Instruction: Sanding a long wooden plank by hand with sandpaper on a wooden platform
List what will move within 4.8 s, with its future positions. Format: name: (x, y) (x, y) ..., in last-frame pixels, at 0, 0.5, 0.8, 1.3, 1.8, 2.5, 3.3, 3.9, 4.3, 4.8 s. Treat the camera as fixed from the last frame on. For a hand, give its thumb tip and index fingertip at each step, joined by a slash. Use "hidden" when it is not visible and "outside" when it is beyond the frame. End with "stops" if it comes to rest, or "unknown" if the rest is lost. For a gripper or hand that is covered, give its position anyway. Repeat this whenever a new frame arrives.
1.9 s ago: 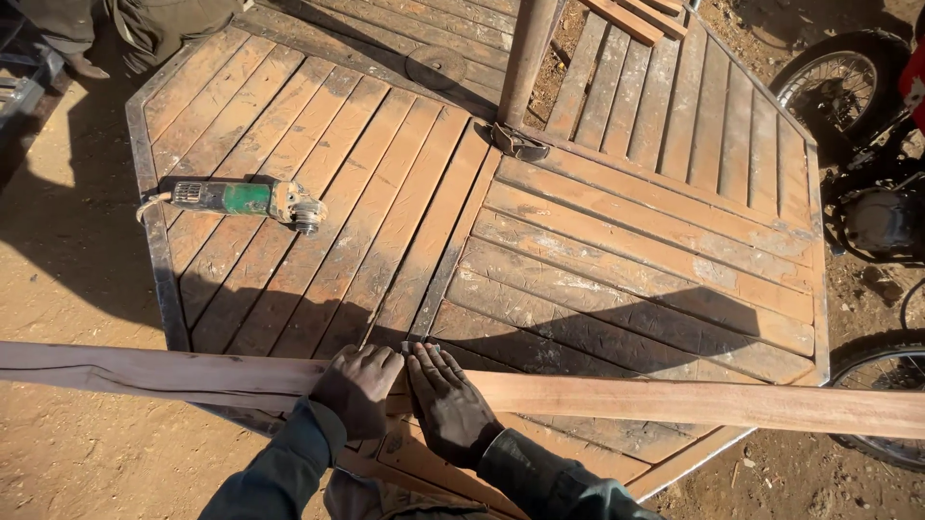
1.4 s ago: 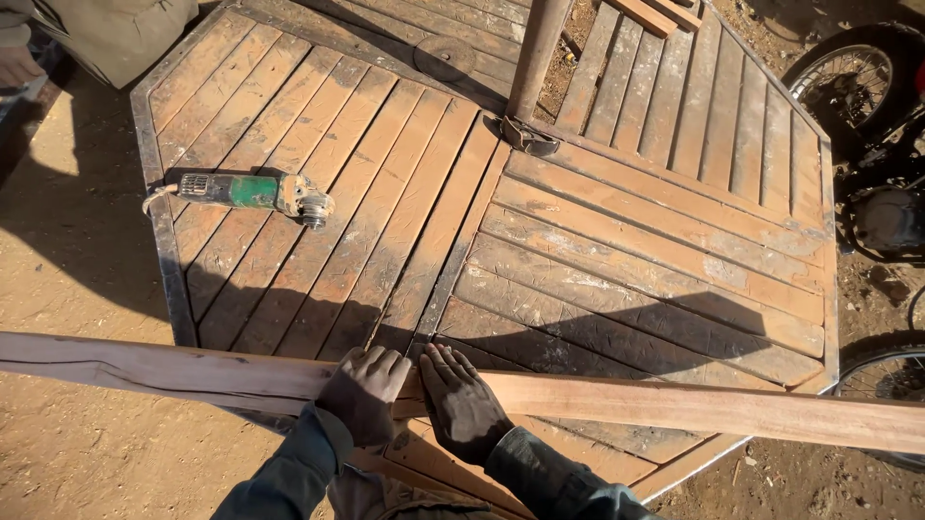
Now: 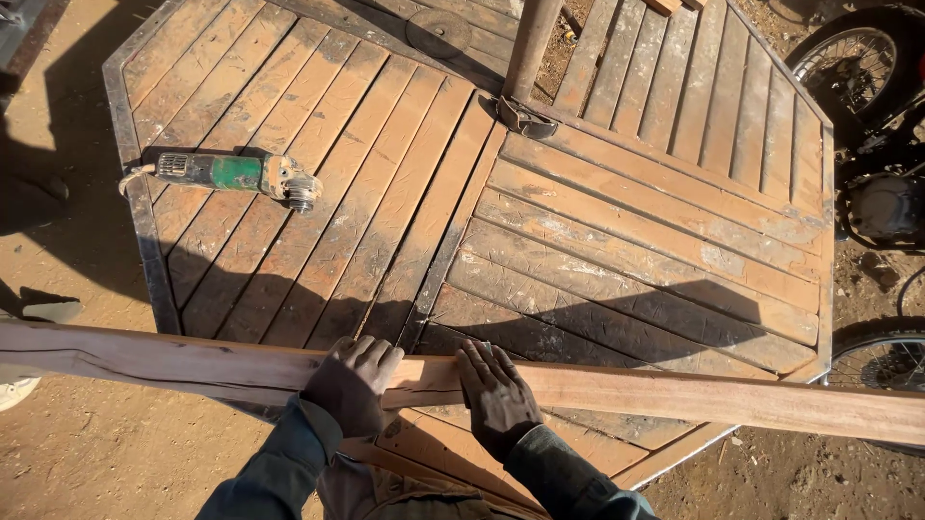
piece of sandpaper: (474, 351) (424, 345) (529, 352) (515, 352) (492, 347) (602, 351) (719, 354) (670, 356) (698, 364) hidden
left hand: (412, 406)/(392, 363) (416, 411)/(399, 355) (409, 408)/(399, 360) (403, 410)/(400, 353) (418, 411)/(400, 353) (392, 406)/(397, 355) (404, 407)/(397, 346) (395, 404)/(396, 356) (395, 406)/(399, 355) (409, 412)/(399, 355)
right hand: (467, 384)/(458, 352) (427, 392)/(408, 355) (518, 392)/(505, 355) (520, 401)/(501, 359) (498, 398)/(480, 351) (605, 392)/(590, 353) (718, 389)/(709, 345) (669, 412)/(662, 351) (667, 386)/(676, 348) (597, 381)/(592, 353)

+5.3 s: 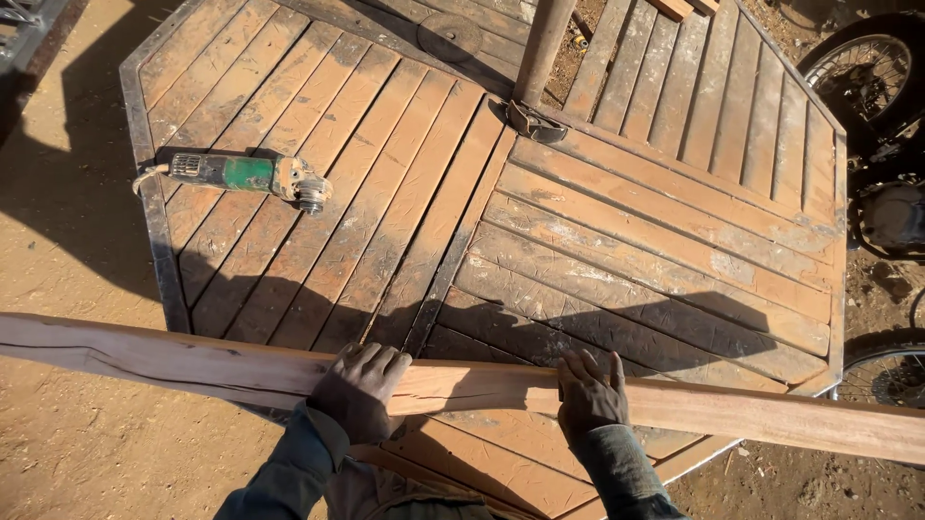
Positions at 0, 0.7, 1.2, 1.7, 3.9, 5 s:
long wooden plank: (494, 387) (496, 387) (494, 391) (515, 386) (403, 372) (496, 381)
piece of sandpaper: hidden hidden (476, 351) (466, 339) hidden (545, 347)
left hand: (406, 413)/(402, 360) (419, 422)/(406, 355) (395, 416)/(406, 357) (181, 379)/(126, 318) (140, 366)/(117, 323) (435, 395)/(442, 349)
right hand: (571, 397)/(559, 361) (474, 382)/(461, 354) (455, 406)/(459, 352) (449, 404)/(453, 343) unknown

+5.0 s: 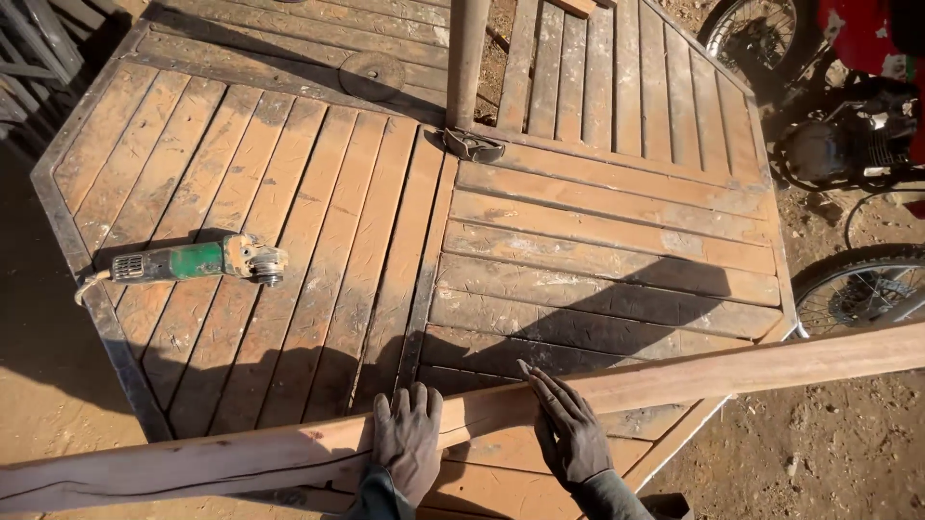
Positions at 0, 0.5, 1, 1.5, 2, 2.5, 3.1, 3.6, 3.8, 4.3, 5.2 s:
long wooden plank: (491, 409) (516, 404) stops
piece of sandpaper: (529, 373) (590, 377) (548, 367) (553, 371) (559, 377) (565, 383) (675, 372) (668, 401) (629, 385) (655, 355) (574, 365)
left hand: (436, 437)/(433, 391) (497, 442)/(480, 387) (480, 411)/(479, 389) (482, 436)/(480, 396) (490, 438)/(480, 394) (480, 426)/(479, 398) (498, 441)/(485, 389) (490, 437)/(486, 386) (498, 438)/(484, 387) (479, 431)/(482, 391) (477, 419)/(480, 387)
right hand: (537, 409)/(529, 374) (585, 415)/(579, 380) (574, 405)/(549, 374) (564, 384)/(549, 372) (580, 383)/(566, 365) (583, 367)/(574, 382) (725, 430)/(689, 385) (690, 411)/(670, 413) (650, 405)/(642, 410) (647, 396)/(658, 399) (589, 371)/(594, 376)

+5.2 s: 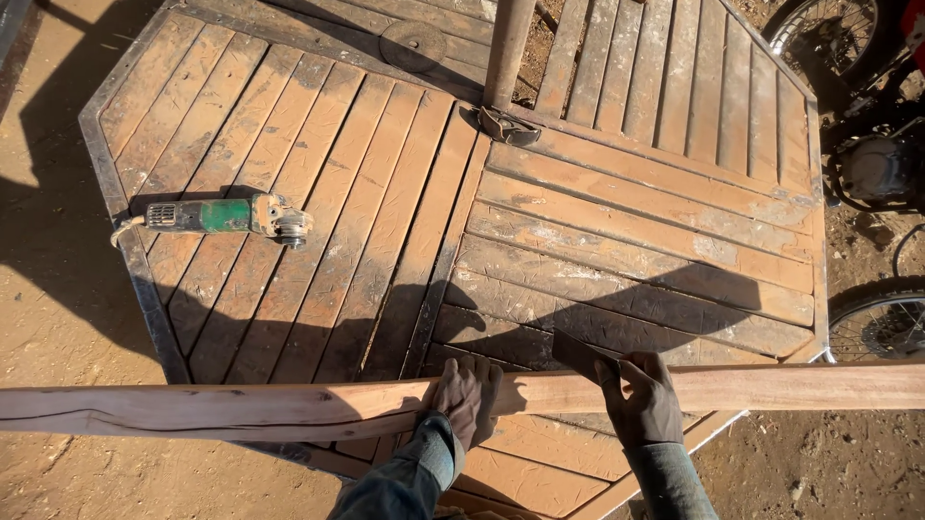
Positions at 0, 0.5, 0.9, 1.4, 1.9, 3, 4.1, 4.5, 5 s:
piece of sandpaper: (587, 360) (576, 361) (576, 369) (573, 379) (566, 373) (596, 366) (575, 369) (721, 377) (680, 375)
left hand: (482, 401)/(488, 369) (479, 399)/(485, 377) (471, 394)/(481, 367) (492, 423)/(489, 376) (489, 420)/(490, 378) (489, 417)/(492, 377) (461, 374)/(461, 368) (498, 433)/(493, 376) (495, 416)/(495, 369)
right hand: (602, 367)/(605, 373) (595, 384)/(582, 355) (571, 402)/(567, 366) (563, 410)/(556, 372) (567, 402)/(553, 375) (585, 391)/(583, 356) (557, 402)/(563, 359) (699, 414)/(698, 355) (680, 419)/(671, 357)

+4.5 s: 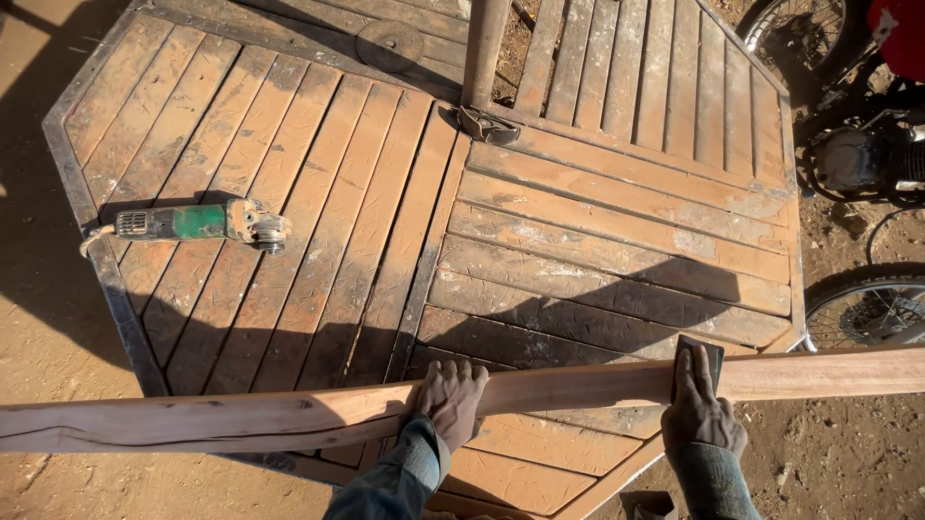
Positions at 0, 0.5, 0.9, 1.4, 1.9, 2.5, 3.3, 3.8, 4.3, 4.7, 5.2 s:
long wooden plank: (503, 391) (499, 391) (498, 393) (491, 398) (501, 394) (482, 387) (471, 386) (498, 386) (528, 387) (548, 383) (528, 389)
piece of sandpaper: (698, 368) (658, 368) (683, 371) (669, 402) (678, 390) (896, 347) outside outside outside outside outside
left hand: (483, 432)/(476, 375) (478, 415)/(478, 368) (477, 412)/(479, 368) (484, 419)/(479, 371) (491, 422)/(499, 356) (484, 416)/(480, 351) (470, 398)/(462, 357) unknown
right hand: (677, 405)/(675, 347) (660, 410)/(650, 350) (685, 404)/(677, 351) (627, 447)/(663, 389) (663, 438)/(666, 389) (868, 399)/(881, 324) outside outside outside outside (891, 351)/(858, 331)

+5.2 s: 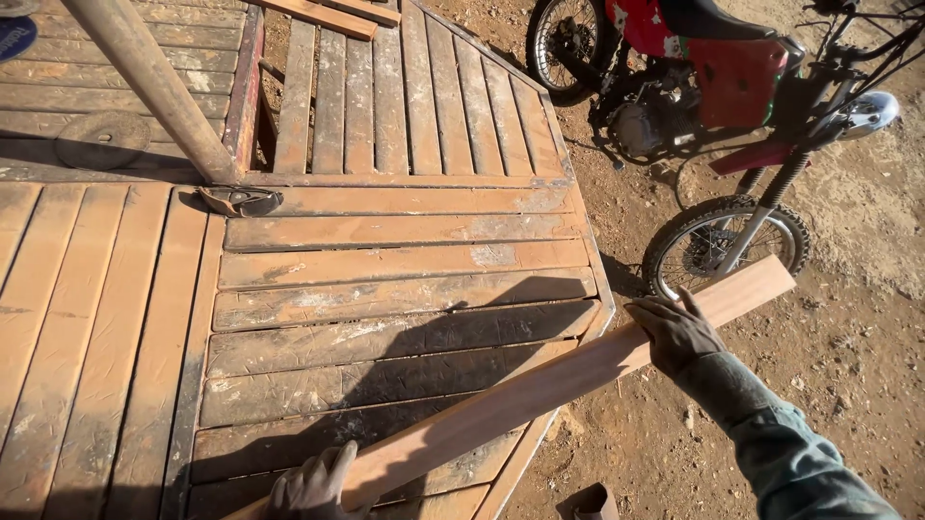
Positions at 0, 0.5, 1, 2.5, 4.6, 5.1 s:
long wooden plank: (340, 487) (332, 488) (335, 484) (354, 461) hidden hidden
piece of sandpaper: (708, 290) (618, 325) (522, 363) (544, 276) (644, 194) (614, 215)
left hand: (378, 492)/(350, 441) (361, 511)/(350, 442) (370, 497)/(349, 438) (346, 447)/(345, 436) unknown
right hand: (652, 319)/(626, 307) (698, 332)/(679, 289) (523, 411)/(507, 367) (550, 323)/(536, 277) (643, 202)/(644, 186) (614, 256)/(612, 211)

